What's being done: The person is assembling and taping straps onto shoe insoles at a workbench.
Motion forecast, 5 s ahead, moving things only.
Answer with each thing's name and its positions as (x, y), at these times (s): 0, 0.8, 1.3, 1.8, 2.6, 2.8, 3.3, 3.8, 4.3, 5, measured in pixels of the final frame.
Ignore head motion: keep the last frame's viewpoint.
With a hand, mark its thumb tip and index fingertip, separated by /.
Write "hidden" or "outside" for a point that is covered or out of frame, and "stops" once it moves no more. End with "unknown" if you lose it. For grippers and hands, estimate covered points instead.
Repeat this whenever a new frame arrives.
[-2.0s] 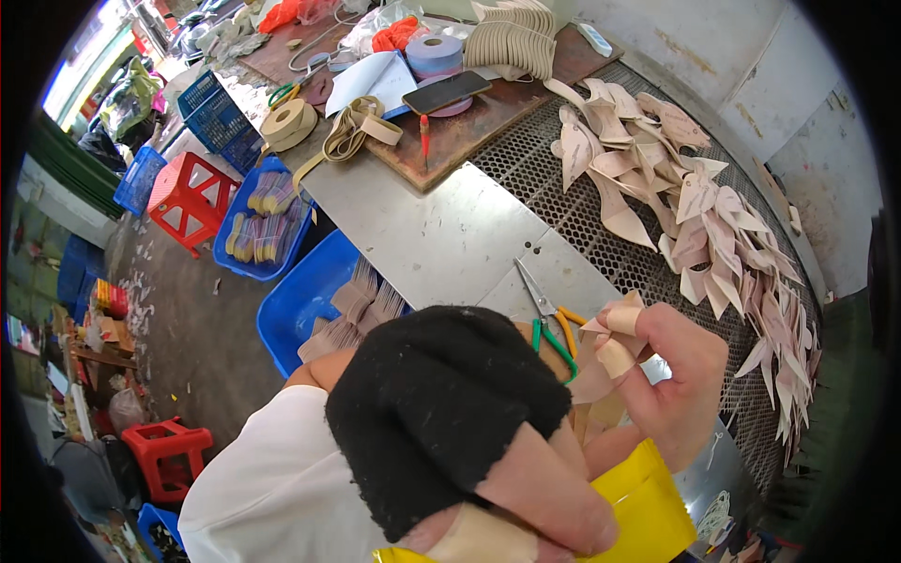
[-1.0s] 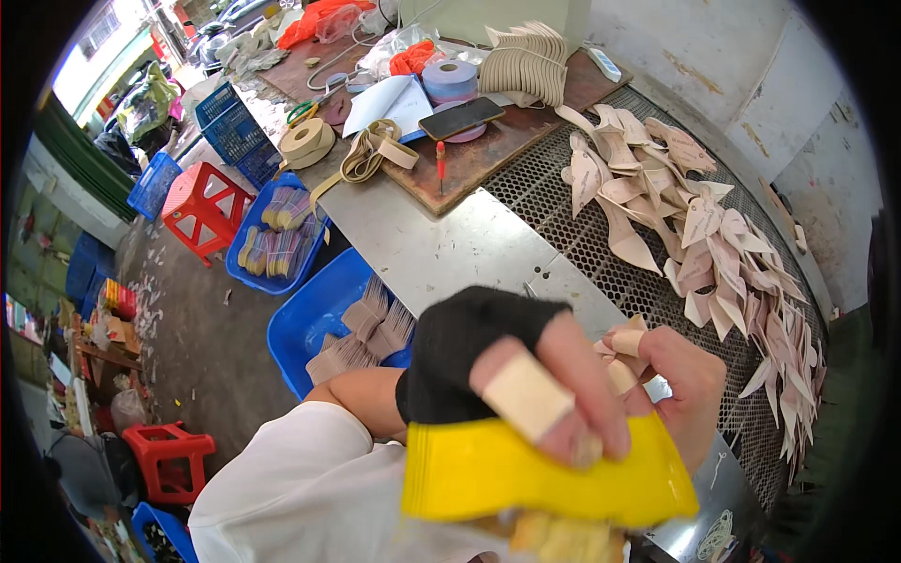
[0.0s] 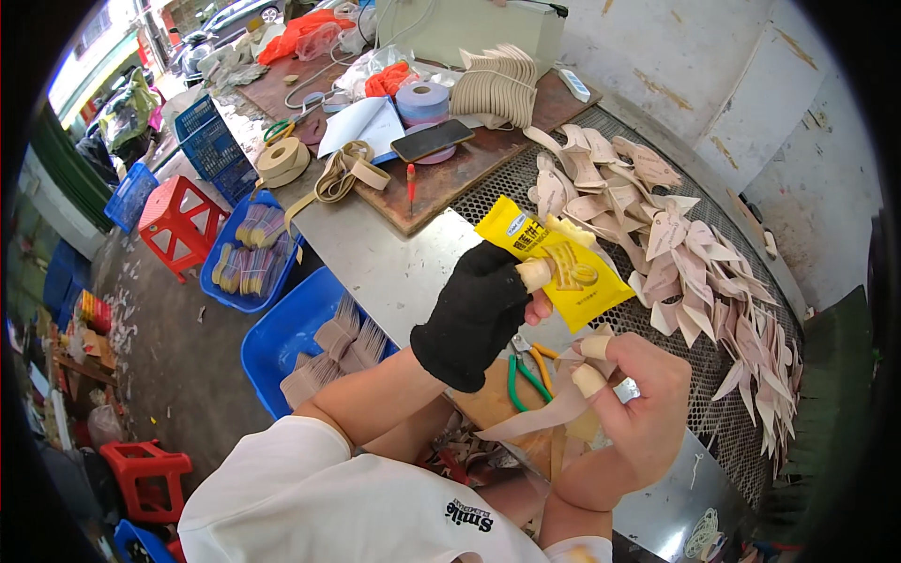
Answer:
yellow snack packet: (559, 263) (542, 512) (536, 484) (429, 470) hidden hidden hidden hidden hidden hidden
long beige strap: (560, 403) hidden hidden (586, 435) (606, 507) (704, 399) (415, 511) (414, 477) stops
long beige strap: hidden hidden hidden (572, 470) (630, 439) (681, 293) (417, 414) (418, 406) stops
left hand: (533, 268)/(543, 254) (531, 473)/(539, 444) (516, 474)/(540, 458) (411, 459)/(440, 430) (468, 469)/(503, 442) (353, 372)/(380, 301) (336, 412)/(360, 390) (494, 266)/(496, 239) (499, 274)/(503, 253) (498, 245)/(492, 183)
right hand: (578, 374)/(586, 352) (581, 370)/(584, 348) (582, 368)/(585, 341) (670, 386)/(676, 362) unknown

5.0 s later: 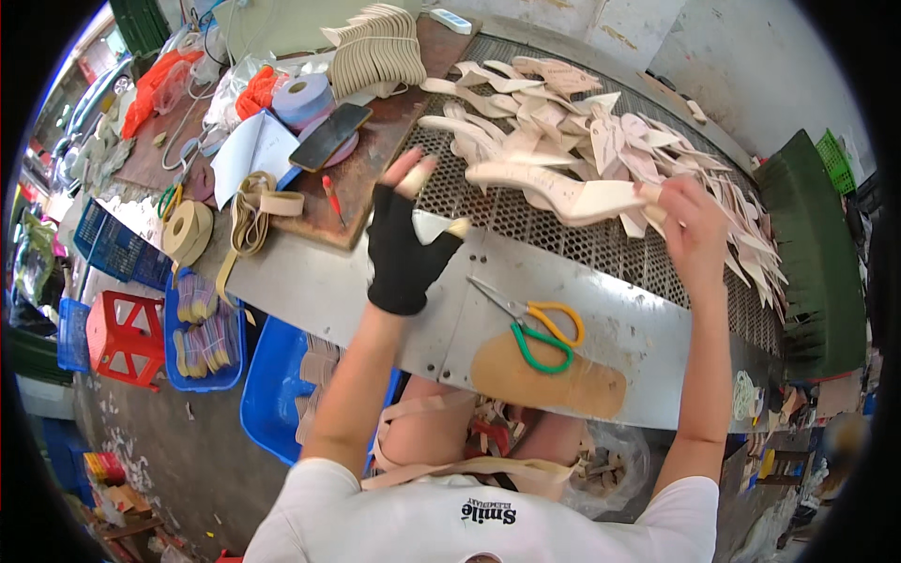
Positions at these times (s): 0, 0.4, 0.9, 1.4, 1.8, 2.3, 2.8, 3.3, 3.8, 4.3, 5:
green and yellow scissors: (521, 314) (521, 314) (575, 311) (653, 305) stops
pointed beige insole: (563, 190) (574, 259) (491, 112) (449, 156) (481, 186) (563, 239) (590, 243) (613, 267) (617, 291) stops
pointed beige insole: (570, 201) (575, 263) (495, 115) (455, 159) (489, 188) (541, 291) (545, 308) (421, 240) (440, 258) stops
pointed beige insole: (532, 180) (488, 215) (528, 203) (534, 228) (568, 242) (559, 240) (550, 238) (541, 236) stops
long beige strap: (472, 466) (472, 466) (472, 466) (472, 466) (472, 466) (472, 466) (472, 466) (472, 466) (439, 468) (501, 437) (413, 465)
long beige strap: (420, 405) (420, 405) (420, 405) (420, 405) (420, 405) (420, 405) (420, 405) (420, 405) (441, 410) (445, 504) (449, 476)
left hand: (460, 225)/(432, 162) (538, 289)/(551, 242) (515, 189)/(512, 166) (489, 224)/(485, 193) (516, 278)/(495, 236) (575, 282)/(579, 217) (527, 361)/(542, 354) (408, 183)/(408, 158) (397, 426)/(402, 414) (455, 458)/(461, 435) (269, 364)/(271, 347)
right hand: (661, 208)/(644, 189) (653, 273)/(654, 247) (602, 341)/(610, 323) (563, 223)/(558, 221) (616, 253)/(648, 231) (602, 282)/(608, 258) (634, 234)/(625, 219) (670, 241)/(671, 227) (501, 428)/(506, 409) (524, 473)/(522, 460) (504, 464)/(503, 455)

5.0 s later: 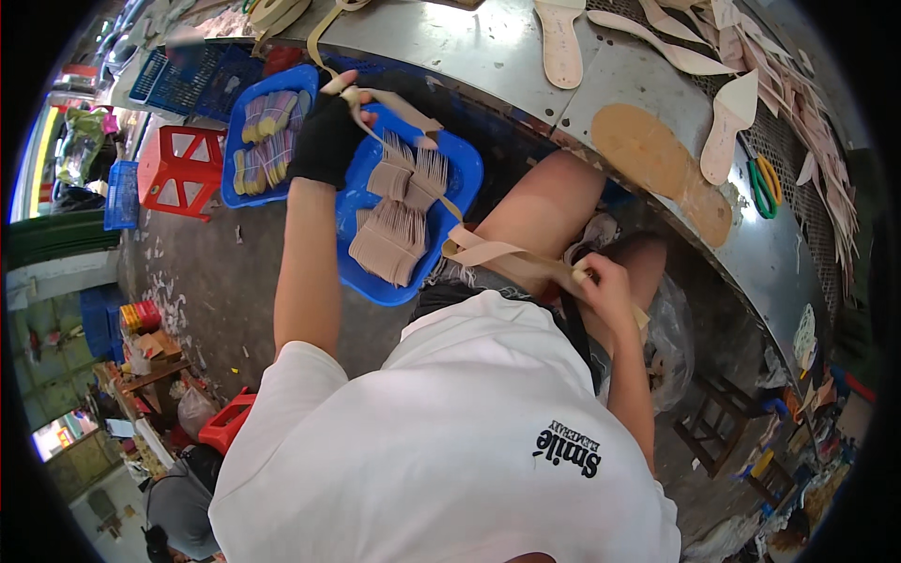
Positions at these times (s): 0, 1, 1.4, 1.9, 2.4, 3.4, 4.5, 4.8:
long beige strap: (486, 253) (539, 274) (659, 333) (696, 358) (691, 486) (723, 438) (670, 366) (713, 451)
long beige strap: (528, 267) (504, 253) (589, 296) (582, 294) (561, 356) (410, 151) (540, 234) (603, 383)
left hand: (350, 93)/(356, 81) (511, 221)/(516, 205) (547, 280)/(550, 262) (513, 219)/(495, 223) (413, 195)/(401, 199) (446, 165)/(469, 126) (397, 153)/(420, 137) (425, 195)/(427, 179)
right hand: (587, 276)/(588, 264) (585, 296)/(591, 283) (724, 368)/(726, 359) (747, 420)/(750, 411) (748, 554)/(748, 547) (751, 493)/(759, 447) (688, 384)/(690, 353) (757, 557)/(774, 535)

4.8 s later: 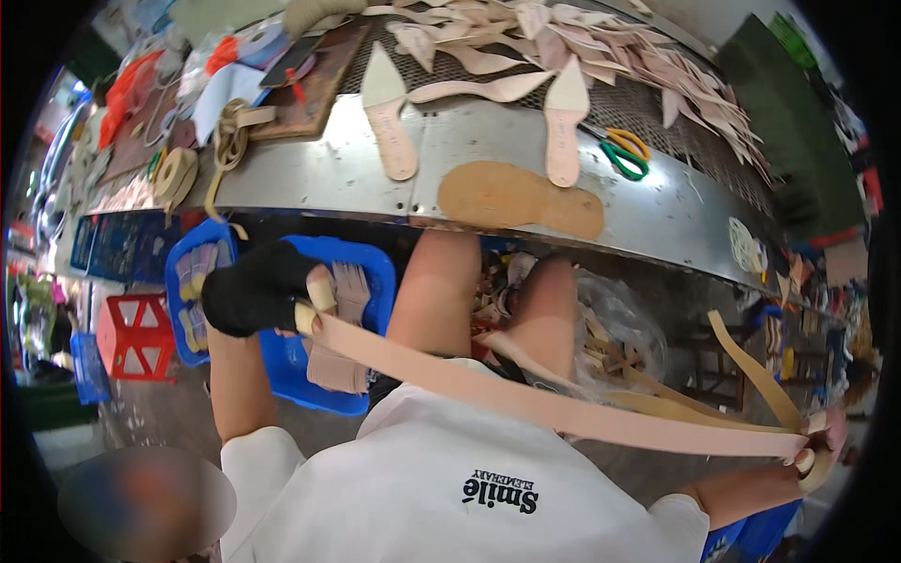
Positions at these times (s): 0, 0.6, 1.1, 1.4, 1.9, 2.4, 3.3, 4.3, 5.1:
green and yellow scissors: (610, 141) (610, 141) (610, 141) (610, 141) (610, 141) (619, 141) (617, 306) (630, 268) (648, 183)
long beige strap: (690, 408) (685, 262) (569, 216) (539, 241) (516, 260) (509, 250) (523, 281) (530, 274) (564, 274)
long beige strap: (535, 405) (483, 342) stops
left hand: (309, 323)/(310, 309) (516, 229)/(524, 178) (409, 215)/(411, 202) (366, 172)/(409, 162) (465, 175)/(477, 170) (437, 187)/(440, 173) (485, 251)/(490, 245) (486, 262)/(482, 253) (558, 156)/(553, 151)
right hand: (791, 467)/(802, 437) (703, 217)/(703, 170) (705, 222)/(701, 189) (647, 307)/(645, 280) (597, 250)/(599, 231) (635, 156)/(634, 139) (604, 303)/(606, 279) (611, 277)/(625, 264) (622, 185)/(613, 187)

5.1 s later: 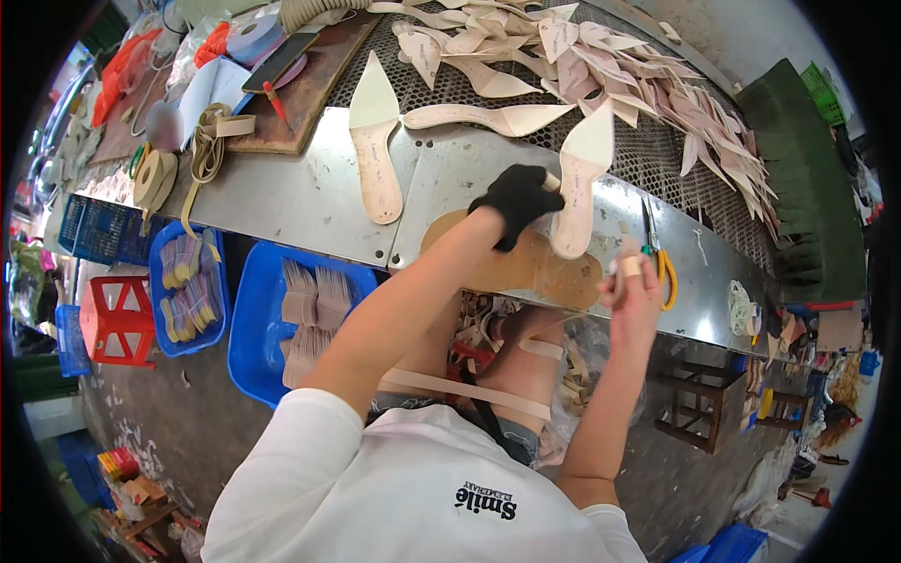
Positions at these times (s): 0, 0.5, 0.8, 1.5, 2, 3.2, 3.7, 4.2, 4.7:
pointed beige insole: (580, 180) (522, 239) (499, 225) (494, 227) (505, 232) (546, 262) (524, 306) (480, 286) (487, 277)
long beige strap: (546, 345) (541, 335) (542, 325) (532, 310) (555, 290) (562, 271) (586, 305) (541, 235) (515, 226)
left hand: (559, 208)/(553, 198) (502, 266)/(513, 217) (472, 218)/(480, 190) (476, 214)/(482, 193) (486, 214)/(502, 196) (527, 257)/(539, 246) (504, 314)/(496, 301) (507, 255)/(517, 266) (489, 225)/(494, 197)
right hand: (625, 256)/(614, 255) (561, 272)/(561, 262) (572, 254)/(567, 244) (515, 209)/(518, 200) (530, 214)/(529, 203) (580, 279)/(583, 267) (617, 302)/(619, 302) (568, 316)/(568, 313) (526, 287)/(540, 288)

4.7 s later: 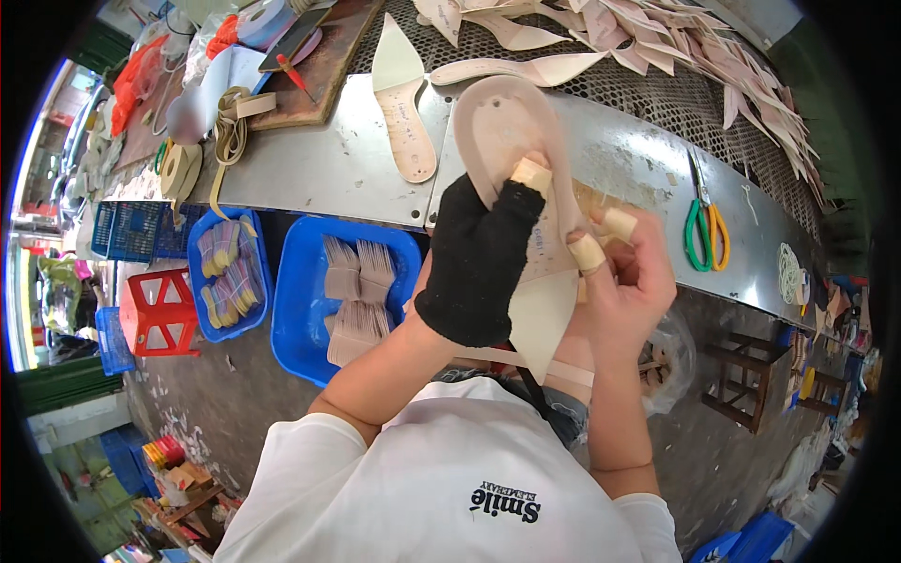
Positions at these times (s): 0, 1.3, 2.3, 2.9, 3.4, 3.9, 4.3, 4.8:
green and yellow scissors: (703, 204) (705, 201) (583, 344) (651, 233) stops
pointed beige insole: (532, 225) (401, 235) (514, 219) (547, 230) (573, 263) (555, 273) (585, 238) (569, 223)
long beige strap: (560, 169) (468, 233) (530, 183) (542, 157) (617, 174) (608, 227) (599, 156) (587, 161)
left hand: (531, 163)/(534, 139) (420, 163)/(469, 178) (496, 169)/(546, 171) (565, 216)/(566, 207) (586, 242)/(568, 241) (576, 280)/(547, 274) (551, 202)/(583, 226) (557, 229)/(564, 223)
right hand: (576, 238)/(591, 239) (680, 227)/(688, 216) (549, 310)/(575, 289) (597, 237)/(600, 247) (602, 212)/(617, 228) (593, 173)/(598, 144) (654, 141)/(641, 153) (646, 155)/(631, 154)

